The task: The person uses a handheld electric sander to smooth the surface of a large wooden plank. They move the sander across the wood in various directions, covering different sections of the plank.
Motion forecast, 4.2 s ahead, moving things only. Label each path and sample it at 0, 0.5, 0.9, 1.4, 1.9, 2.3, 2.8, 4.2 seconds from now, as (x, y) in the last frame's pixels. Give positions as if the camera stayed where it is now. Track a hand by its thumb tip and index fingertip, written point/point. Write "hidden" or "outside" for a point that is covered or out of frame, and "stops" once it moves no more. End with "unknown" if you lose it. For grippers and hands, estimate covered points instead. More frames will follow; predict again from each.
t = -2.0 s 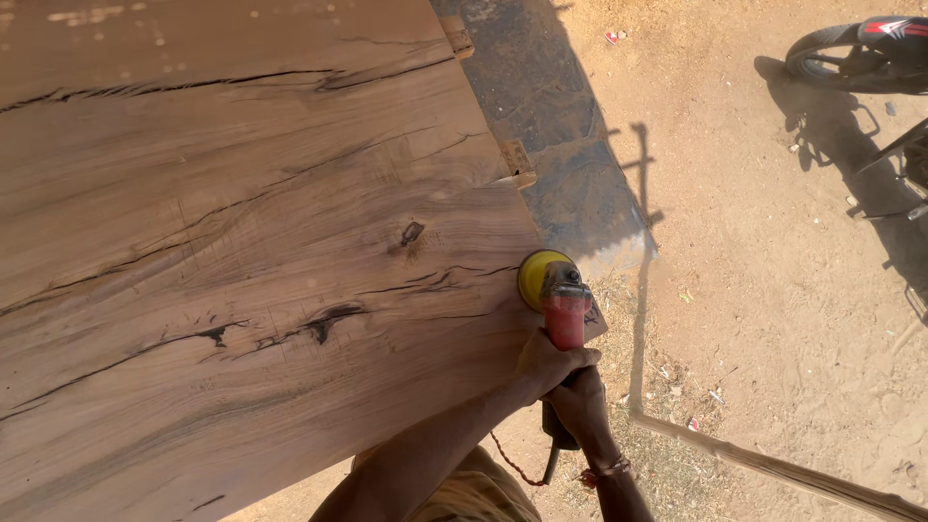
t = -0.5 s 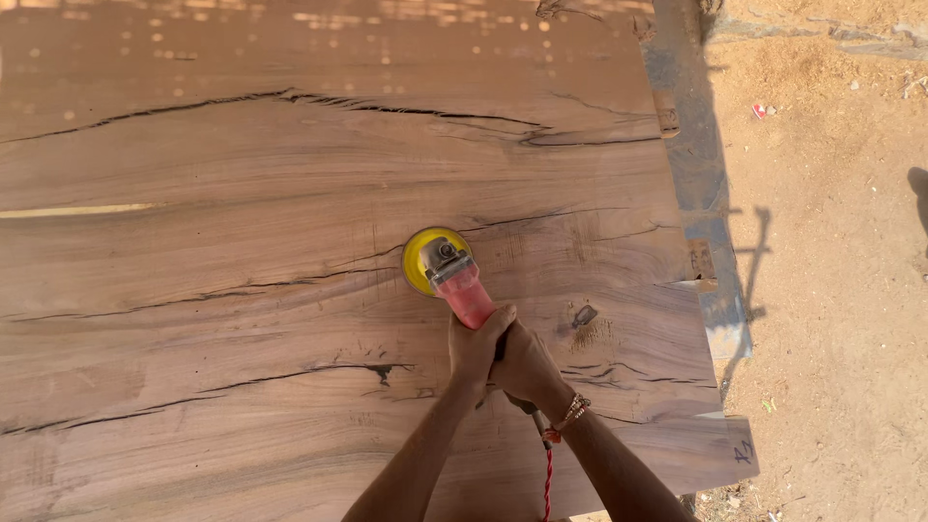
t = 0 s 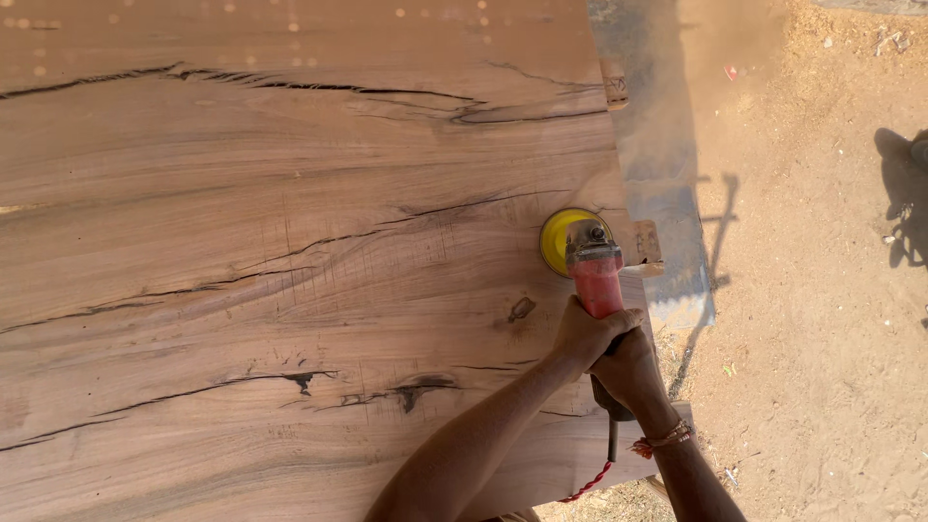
red electric sander with yellow disc: (594, 276) (541, 298) (405, 306) (568, 290) (612, 313) (404, 348) (616, 316) (593, 252)
left hand: (639, 316)/(620, 317) (587, 342)/(553, 331) (459, 324)/(448, 322) (616, 332)/(592, 330) (643, 371)/(609, 354) (470, 366)/(459, 361) (666, 365)/(645, 365) (641, 289)/(621, 293)
right hand: (582, 353)/(599, 344) (527, 376)/(539, 351) (438, 376)/(446, 357) (562, 366)/(575, 355) (571, 387)/(588, 367) (445, 421)/(451, 372) (603, 395)/(617, 383) (584, 330)/(596, 318)

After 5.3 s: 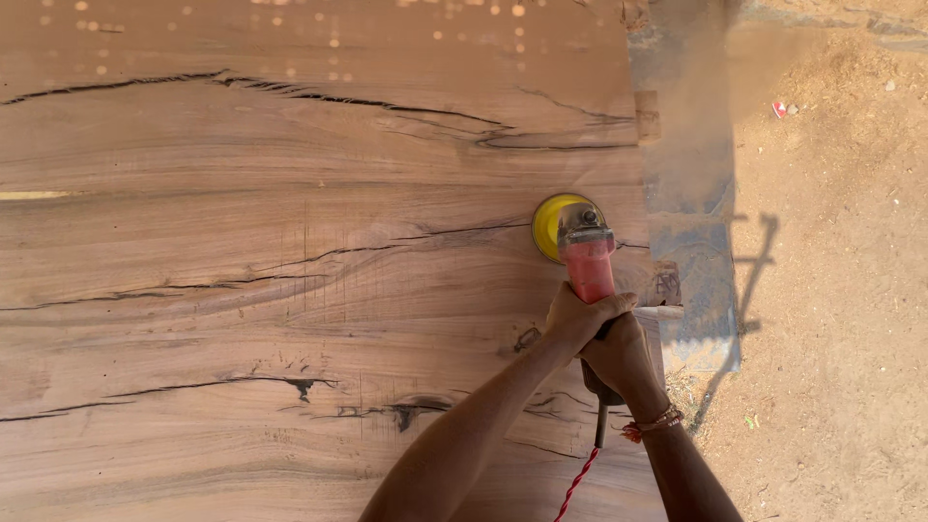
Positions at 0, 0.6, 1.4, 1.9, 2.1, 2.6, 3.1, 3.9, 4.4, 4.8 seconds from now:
red electric sander with yellow disc: (587, 261) (576, 263) (643, 242) (598, 330) (510, 337) (204, 383) outside (132, 446) outside outside
left hand: (628, 297)/(605, 298) (608, 307)/(575, 295) (673, 290)/(644, 281) (627, 397)/(589, 368) (538, 404)/(515, 374) (217, 444)/(228, 412) outside outside/(146, 479) outside outside
right hand: (572, 337)/(589, 325) (554, 336)/(564, 328) (613, 312)/(622, 313) (567, 405)/(581, 397) (494, 414)/(507, 408) (215, 473)/(233, 443) outside outside/(167, 493) outside outside

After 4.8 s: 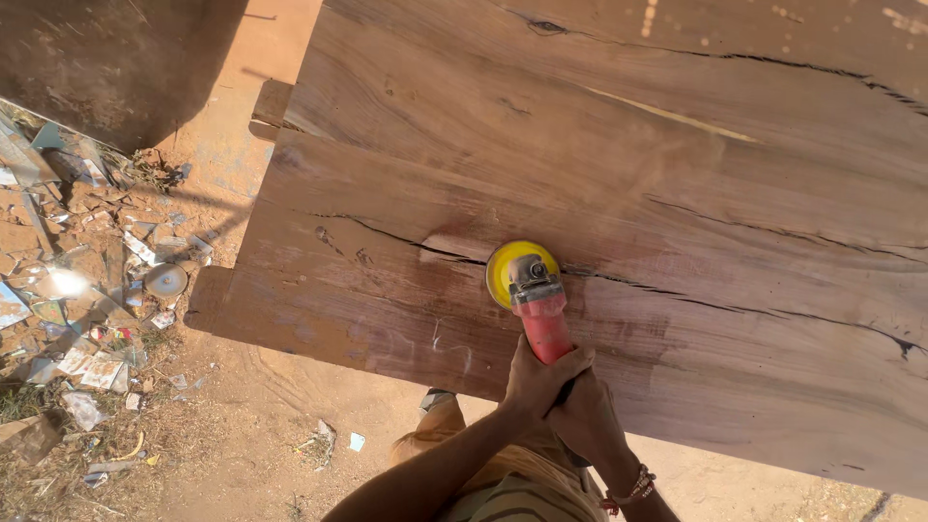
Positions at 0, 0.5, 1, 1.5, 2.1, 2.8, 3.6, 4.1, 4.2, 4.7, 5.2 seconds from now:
red electric sander with yellow disc: (541, 312) (653, 331) (582, 304) (560, 288) (733, 321) (522, 262) (676, 284) (762, 305) (720, 295) (500, 252) (664, 287)
left hand: (585, 352)/(557, 338) (694, 389)/(642, 367) (628, 357)/(576, 338) (604, 331)/(567, 320) (778, 376)/(724, 362) (580, 287)/(559, 292) (721, 326)/(663, 313) (783, 360)/(733, 332) (745, 350)/(691, 322) (552, 283)/(531, 279) (707, 332)/(655, 320)
right hand: (537, 395)/(552, 368) (623, 412)/(636, 396) (564, 380)/(579, 343) (549, 362)/(562, 328) (697, 387)/(711, 373) (534, 332)/(546, 303) (648, 353)/(659, 341) (694, 356)/(703, 347) (663, 354)/(675, 340) (511, 328)/(521, 299) (637, 357)/(648, 349)

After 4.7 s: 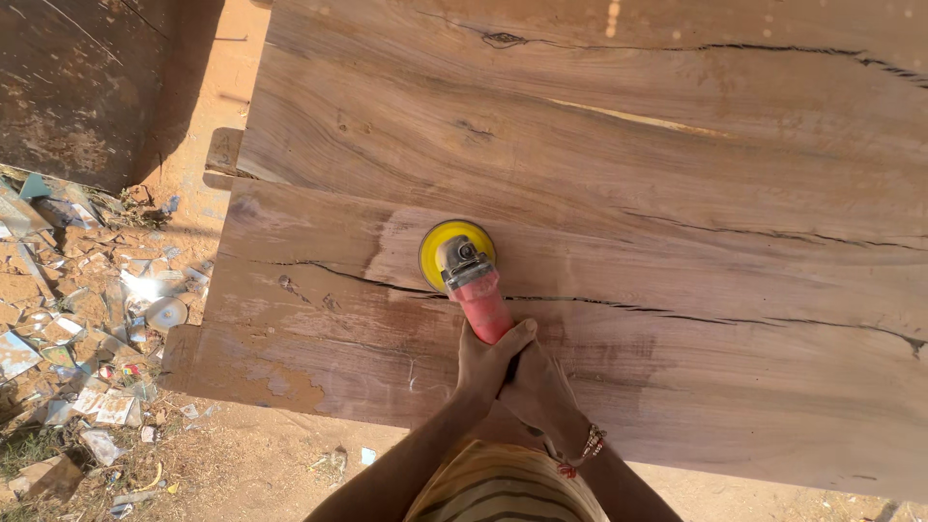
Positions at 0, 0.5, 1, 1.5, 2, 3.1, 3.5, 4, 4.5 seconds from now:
red electric sander with yellow disc: (476, 291) (653, 312) (713, 343) (394, 371) (434, 419) (553, 432) (640, 441) (731, 474) (473, 448)
left hand: (528, 325)/(510, 317) (698, 366)/(646, 347) (746, 410)/(684, 370) (441, 413)/(431, 395) (471, 476)/(455, 448) (605, 502)/(569, 467) outside/(646, 482) outside/(708, 503) (508, 518)/(490, 495)
right hand: (491, 371)/(501, 338) (628, 388)/(640, 377) (663, 410)/(670, 403) (405, 453)/(421, 426) (436, 508)/(454, 472) (558, 516)/(573, 498) (626, 514)/(642, 509) outside/(676, 515) outside/(487, 502)

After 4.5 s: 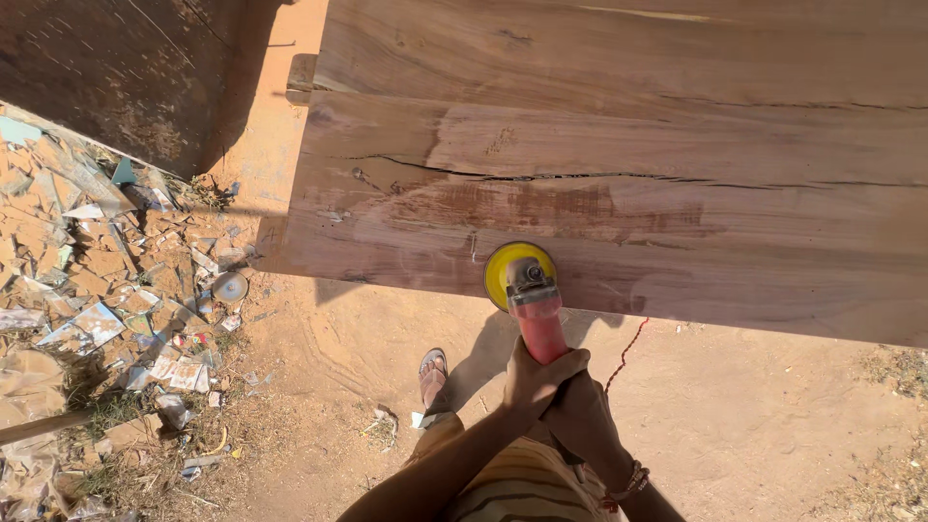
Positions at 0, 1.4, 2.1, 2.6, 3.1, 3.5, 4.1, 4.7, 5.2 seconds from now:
red electric sander with yellow disc: (536, 312) (391, 288) (337, 281) (360, 185) (396, 194) (418, 165) (352, 240) (480, 221) (433, 239)
left hand: (578, 356)/(557, 351) (431, 327)/(431, 320) (376, 296)/(375, 302) (393, 190)/(387, 213) (430, 216)/(411, 223) (456, 193)/(440, 199) (389, 258)/(383, 264) (507, 268)/(485, 257) (466, 289)/(453, 280)
right hand: (534, 397)/(553, 370) (416, 371)/(430, 338) (374, 341)/(381, 315) (396, 251)/(393, 219) (405, 263)/(410, 235) (414, 238)/(419, 206) (384, 307)/(386, 280) (466, 306)/(479, 288) (411, 336)/(440, 299)

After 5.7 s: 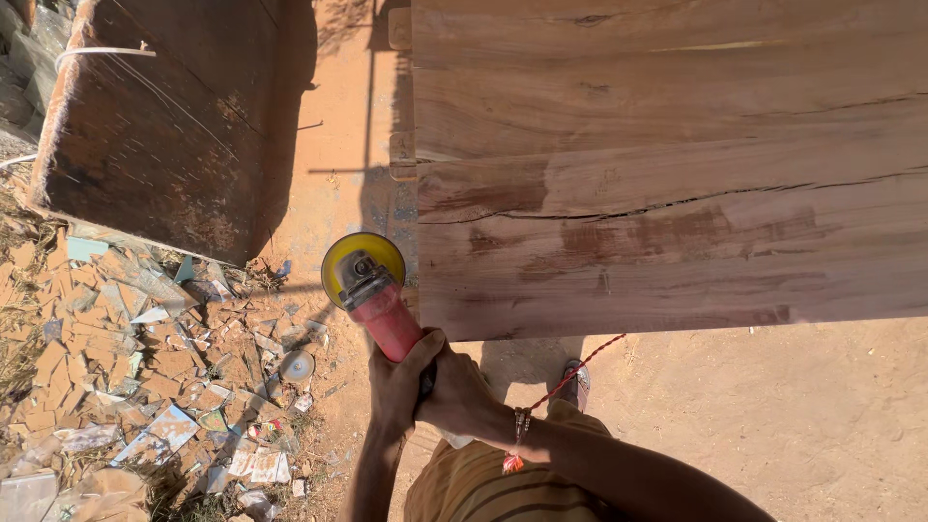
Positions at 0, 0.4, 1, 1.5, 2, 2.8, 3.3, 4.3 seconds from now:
red electric sander with yellow disc: (380, 309) (181, 376) (491, 337) (623, 345) (479, 357) (798, 389) (550, 365) (866, 370)
left hand: (434, 338)/(422, 330) (269, 390)/(267, 393) (534, 371)/(511, 362) (664, 398)/(620, 383) (547, 388)/(540, 395) (852, 459)/(769, 417) (620, 388)/(601, 390) (919, 435)/(830, 396)
right hand: (406, 404)/(419, 348) (262, 470)/(267, 421) (514, 436)/(523, 395) (616, 440)/(629, 424) (515, 445)/(523, 398) (758, 468)/(764, 454) (610, 450)/(603, 416) (824, 449)/(830, 433)

